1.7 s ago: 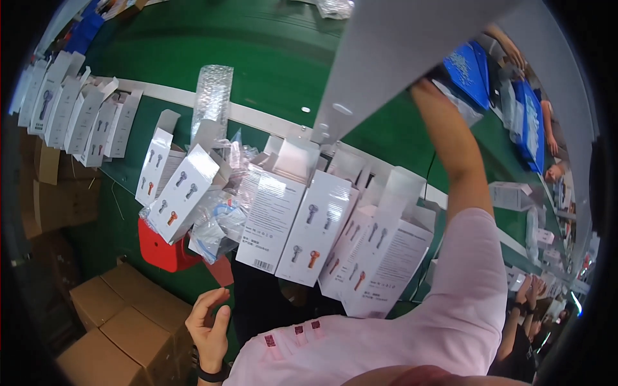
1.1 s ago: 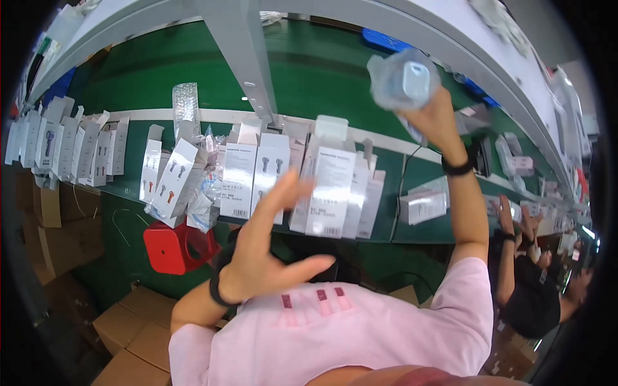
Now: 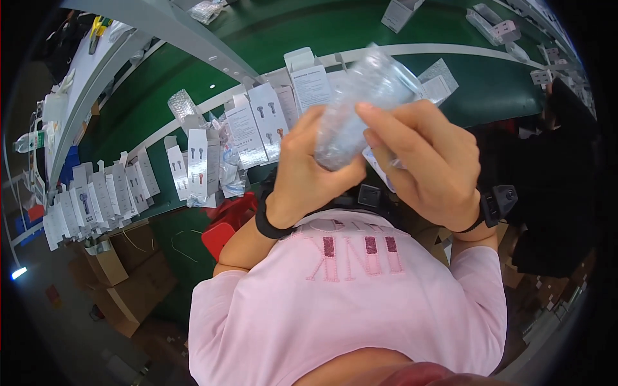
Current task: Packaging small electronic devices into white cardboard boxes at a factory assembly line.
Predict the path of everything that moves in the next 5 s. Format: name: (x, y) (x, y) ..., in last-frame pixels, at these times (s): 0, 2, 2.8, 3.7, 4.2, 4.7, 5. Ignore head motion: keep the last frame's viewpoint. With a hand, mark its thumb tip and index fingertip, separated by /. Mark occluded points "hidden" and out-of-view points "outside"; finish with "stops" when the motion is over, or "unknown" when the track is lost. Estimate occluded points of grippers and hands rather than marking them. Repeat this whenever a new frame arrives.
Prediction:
bubble-wrapped light blue handheld fan: (365, 106) (476, 119) (414, 158) (391, 157) hidden hidden hidden
small plastic accessory bag: (380, 166) (519, 165) (547, 149) (406, 175) hidden hidden hidden
white cardboard fan box: (311, 87) (395, 193) (399, 188) (387, 194) (391, 197) (376, 187) (376, 187)
left hand: (356, 159)/(354, 125) (407, 166)/(407, 131) (389, 144)/(405, 131) (378, 152)/(391, 126) (386, 170)/(390, 131) (373, 189)/(382, 153) (379, 175)/(369, 125)
right hand: (382, 139)/(367, 112) (549, 127)/(547, 83) (542, 113)/(510, 81) (427, 173)/(422, 157) (398, 174)/(399, 171) (402, 161)/(390, 115) (397, 169)/(383, 147)

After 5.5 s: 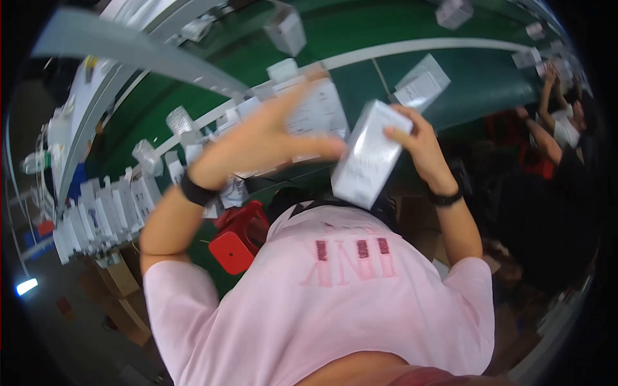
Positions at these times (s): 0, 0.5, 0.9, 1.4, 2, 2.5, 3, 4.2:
white cardboard fan box: (371, 154) (371, 89) (399, 90) (312, 110) hidden hidden hidden hidden
white cardboard fan box: (286, 31) (270, 38) (273, 13) (226, 88) (193, 267) (157, 260) (151, 248) (159, 203)
bubble-wrapped light blue handheld fan: hidden hidden hidden hidden hidden hidden (151, 212) (108, 171)
left hand: (329, 134)/(312, 66) (274, 39)/(246, 19) (279, 25)/(248, 1) (251, 116)/(177, 76) (188, 264)/(189, 221) (143, 237)/(155, 240) (139, 237)/(156, 234) (138, 191)/(119, 173)
right hand: (385, 131)/(386, 109) (370, 88)/(379, 59) (393, 103)/(392, 70) (297, 128)/(335, 22) (200, 247)/(191, 236) (154, 232)/(162, 235) (151, 210)/(157, 210) (101, 182)/(89, 159)

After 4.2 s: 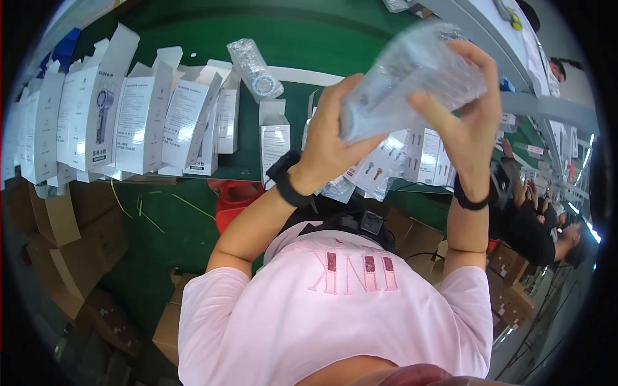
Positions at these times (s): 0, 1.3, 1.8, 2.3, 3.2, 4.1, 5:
white cardboard fan box: (275, 143) (275, 143) (275, 143) (271, 150) (319, 219) (312, 225) (303, 227)
bubble-wrapped light blue handheld fan: (410, 85) (377, 172) (384, 161) (396, 118) (367, 109) (341, 150) (298, 194)
left hand: (377, 139)/(347, 78) (340, 216)/(349, 157) (366, 215)/(367, 173) (256, 126)/(254, 131) (303, 156)/(332, 160) (280, 171)/(313, 170) (258, 193)/(278, 179)
right hand: (411, 91)/(442, 47) (377, 218)/(399, 170) (397, 175)/(419, 86) (442, 88)/(432, 77) (471, 41)/(444, 19) (369, 65)/(381, 63) (311, 199)/(298, 181)

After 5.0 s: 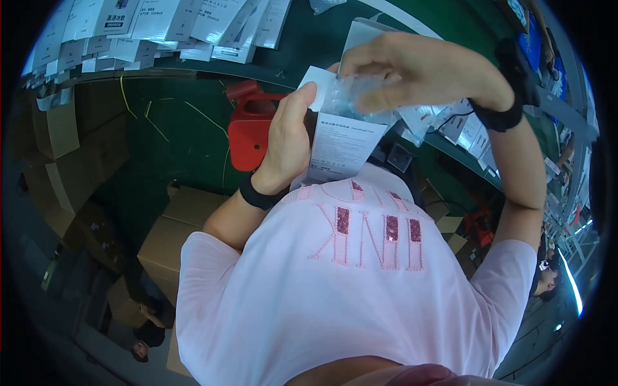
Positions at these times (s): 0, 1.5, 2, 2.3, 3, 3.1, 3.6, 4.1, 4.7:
white cardboard fan box: (344, 140) (355, 51) (393, 135) (397, 154) (390, 147) (410, 156) (410, 151) (404, 146) (405, 150)
bubble-wrapped light blue handheld fan: (352, 96) (355, 31) (421, 96) (423, 97) (427, 100) (443, 124) (444, 116) hidden hidden
small plastic accessory bag: hidden hidden (423, 51) (430, 117) (415, 119) hidden hidden hidden hidden
left hand: (301, 87)/(325, 80) (307, 35)/(302, 3) (397, 68)/(407, 54) (404, 96)/(416, 98) (395, 133)/(390, 68) (408, 139)/(419, 87) (410, 143)/(430, 110) (408, 143)/(419, 104) (414, 145)/(424, 93)
right hand: (369, 105)/(355, 83) (389, 48)/(390, 38) (441, 66)/(443, 47) (442, 118)/(438, 111) (501, 130)/(515, 90) (470, 132)/(464, 87) (457, 120)/(451, 82) (442, 133)/(428, 99) (439, 130)/(431, 107)

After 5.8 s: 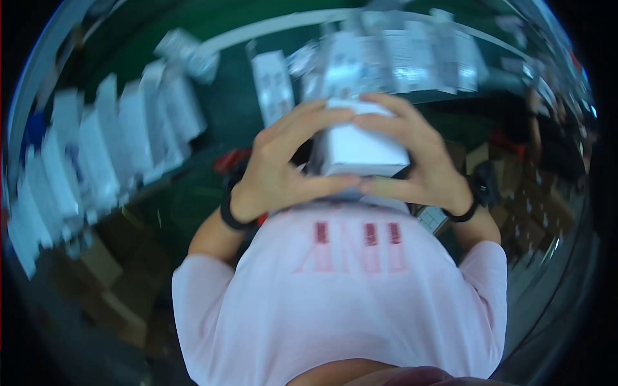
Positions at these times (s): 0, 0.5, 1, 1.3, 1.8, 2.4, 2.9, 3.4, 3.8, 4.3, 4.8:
white cardboard fan box: (362, 143) (507, 73) (476, 58) (485, 53) hidden hidden hidden hidden hidden hidden hidden
white cardboard fan box: hidden outside outside outside (286, 110) (297, 104) (275, 84) (275, 84) (279, 86) (283, 87) (287, 89)
bubble-wrapped light blue handheld fan: hidden outside outside outside outside outside outside (323, 91) (310, 119) (284, 141) (414, 88)
right hand: (369, 194)/(364, 120) (507, 73)/(526, 72) (495, 58)/(512, 50) (499, 63)/(497, 26) outside outside outside (366, 159)/(367, 129) (341, 156)/(323, 120) (314, 202)/(332, 28) (425, 46)/(407, 41)

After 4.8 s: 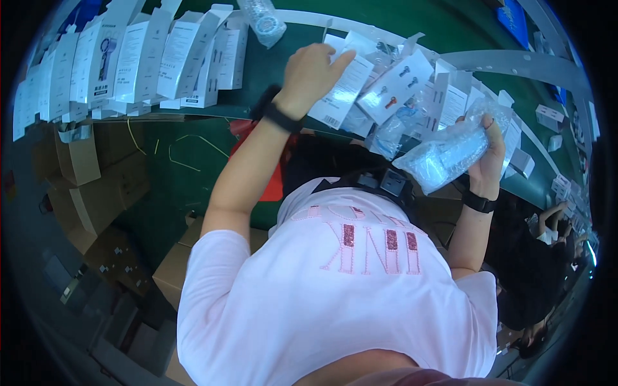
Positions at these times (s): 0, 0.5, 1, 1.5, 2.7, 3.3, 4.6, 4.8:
white cardboard fan box: (341, 89) (383, 83) (260, 121) (239, 109) (225, 165) (308, 174) (457, 215) (436, 206)
bubble-wrapped light blue handheld fan: (452, 152) (417, 144) (349, 135) (392, 108) (293, 20) stops
left hand: (351, 59)/(329, 57) (344, 77)/(346, 62) (282, 65)/(270, 77) (257, 57)/(260, 70) (207, 157)/(219, 134) (305, 115)/(339, 87) (463, 217)/(477, 181) (446, 202)/(457, 183)
right hand: (483, 122)/(469, 108) (417, 170)/(424, 105) (337, 88)/(330, 84) (420, 57)/(410, 50) (267, 36)/(287, 29) (472, 118)/(475, 79) (501, 214)/(519, 174) (467, 183)/(475, 153)

